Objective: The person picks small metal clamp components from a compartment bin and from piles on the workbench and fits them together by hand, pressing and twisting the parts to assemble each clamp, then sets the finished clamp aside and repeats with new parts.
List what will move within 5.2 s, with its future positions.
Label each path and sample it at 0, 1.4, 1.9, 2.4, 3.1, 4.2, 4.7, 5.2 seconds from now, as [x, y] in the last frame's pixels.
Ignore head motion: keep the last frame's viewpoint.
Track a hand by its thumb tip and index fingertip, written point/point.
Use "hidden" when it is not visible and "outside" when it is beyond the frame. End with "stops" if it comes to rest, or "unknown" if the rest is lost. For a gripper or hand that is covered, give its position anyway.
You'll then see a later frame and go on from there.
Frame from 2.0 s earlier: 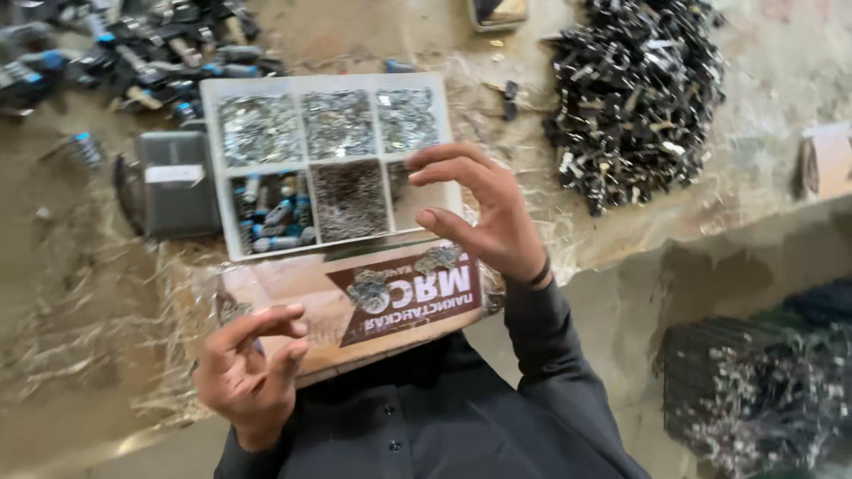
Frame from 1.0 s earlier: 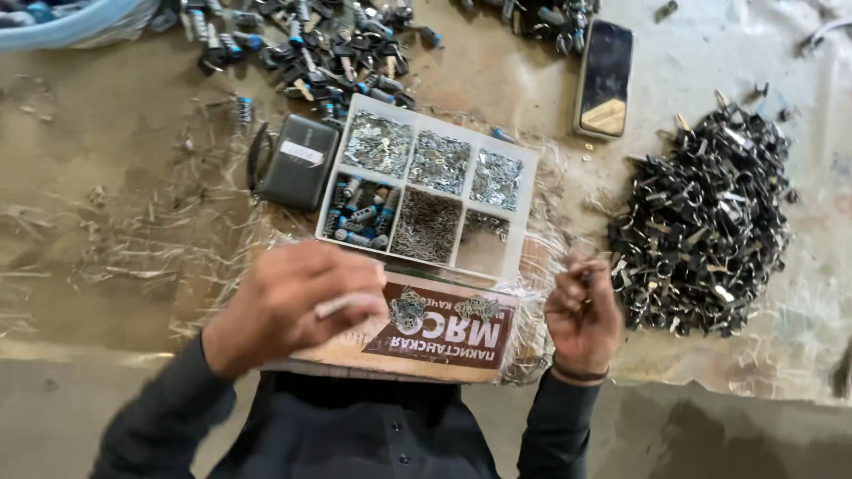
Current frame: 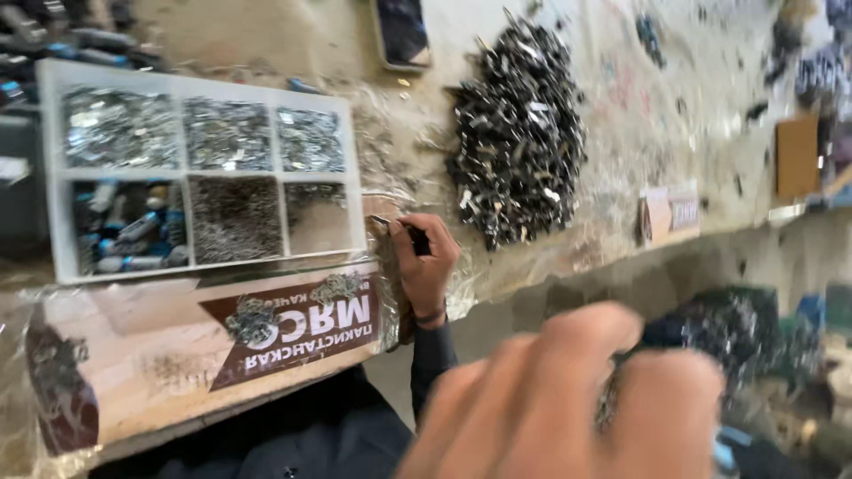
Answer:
pair of black-headed keys: [414, 237] [415, 234] [406, 229] [408, 226] [410, 219] [415, 221] [415, 221] [409, 214]
left hand: [740, 418]/[666, 376] [291, 280]/[338, 244] outside outside outside unknown
right hand: [395, 222]/[403, 219] [402, 222]/[410, 220] [389, 215]/[400, 210] [391, 213]/[404, 203] [394, 211]/[420, 192] [398, 211]/[418, 192] [395, 211]/[415, 193] [414, 214]/[434, 196]

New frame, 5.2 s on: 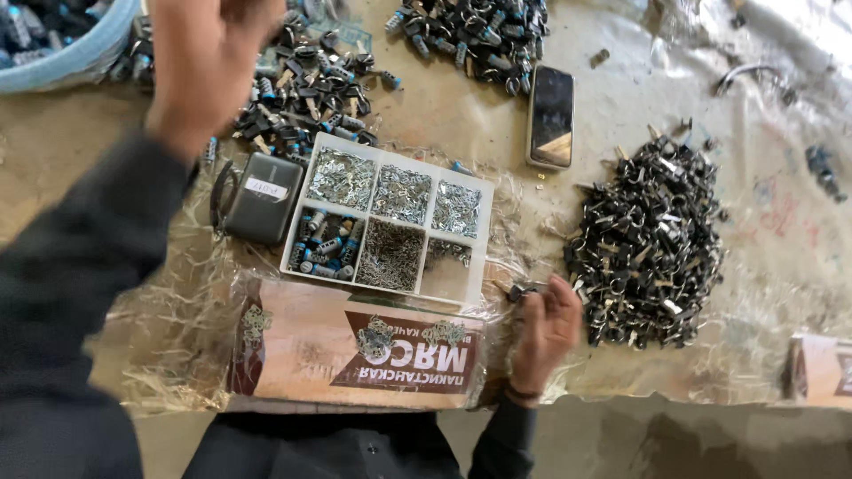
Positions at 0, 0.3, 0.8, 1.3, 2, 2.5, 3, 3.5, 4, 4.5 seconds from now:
lock cylinder with blue cap: hidden [403, 277] [417, 344] [404, 352] [325, 340] [395, 382] [420, 381] [432, 387] [390, 398] [384, 266]
pair of black-headed keys: hidden [428, 298] [443, 346] [429, 349] [527, 349] [531, 354] [517, 328] [510, 327] stops
right hand: [531, 292]/[553, 281] [488, 357]/[527, 317] [445, 357]/[455, 342] [422, 355]/[436, 338] [532, 355]/[540, 344] [524, 353]/[537, 362] [510, 330]/[523, 319] [435, 413]/[444, 386] [409, 401]/[413, 386] [402, 252]/[410, 246]

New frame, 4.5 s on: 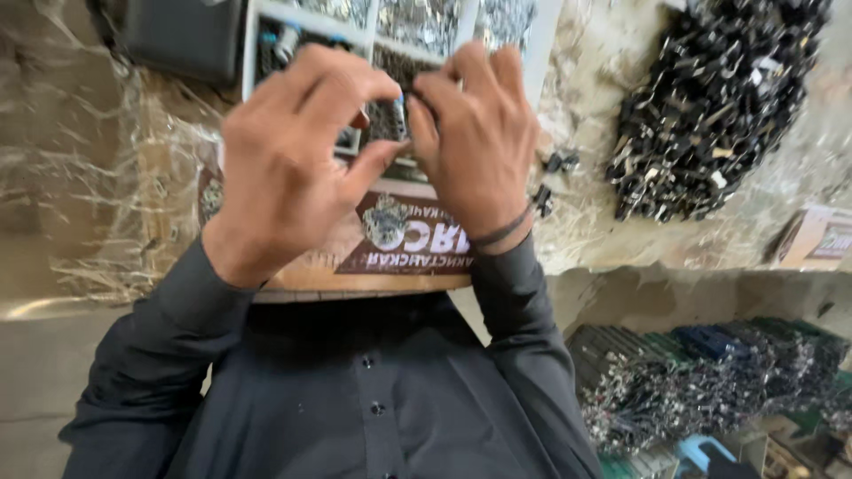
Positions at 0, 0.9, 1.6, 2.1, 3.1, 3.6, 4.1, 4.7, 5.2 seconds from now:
left hand: [393, 149]/[378, 100] [386, 141]/[399, 94] [398, 147]/[393, 95] [405, 153]/[394, 102] [404, 147]/[392, 93] [393, 136]/[396, 82] [386, 132]/[402, 90] [393, 131]/[386, 82] [378, 136]/[389, 88]
right hand: [413, 91]/[427, 81] [418, 130]/[423, 122] [435, 123]/[441, 131] [429, 121]/[437, 130] [439, 78]/[451, 66] [423, 124]/[424, 114] [419, 128]/[425, 113] [421, 123]/[424, 105] [410, 129]/[419, 113]

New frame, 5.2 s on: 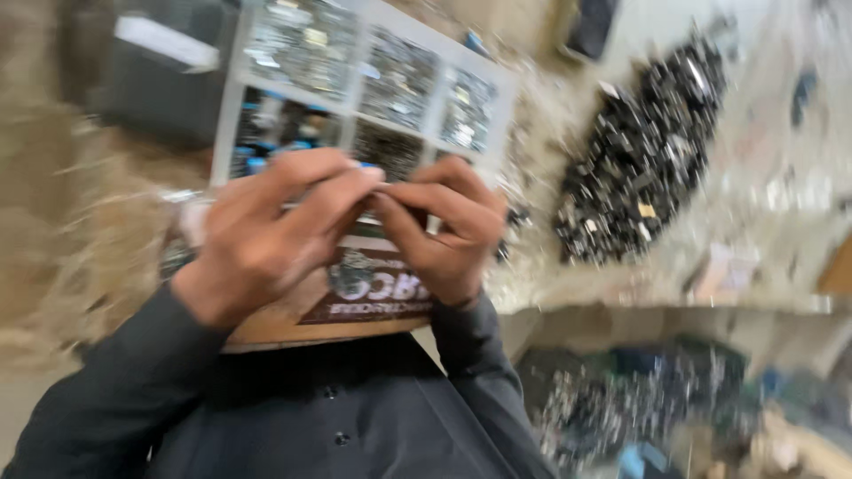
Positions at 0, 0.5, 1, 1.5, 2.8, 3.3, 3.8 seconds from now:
lock cylinder with blue cap: [367, 184] [339, 189] [362, 204] [359, 209] [388, 315] [391, 315] [407, 317]
left hand: [348, 204]/[362, 169] [332, 207]/[344, 185] [366, 228]/[350, 187] [364, 235]/[350, 192] [372, 328]/[394, 292] [373, 332]/[399, 294] [395, 334]/[419, 298]
right hand: [378, 196]/[387, 184] [351, 212]/[363, 196] [379, 228]/[389, 187] [372, 220]/[377, 183] [487, 255]/[501, 242] [483, 263]/[498, 250] [484, 271]/[506, 259]

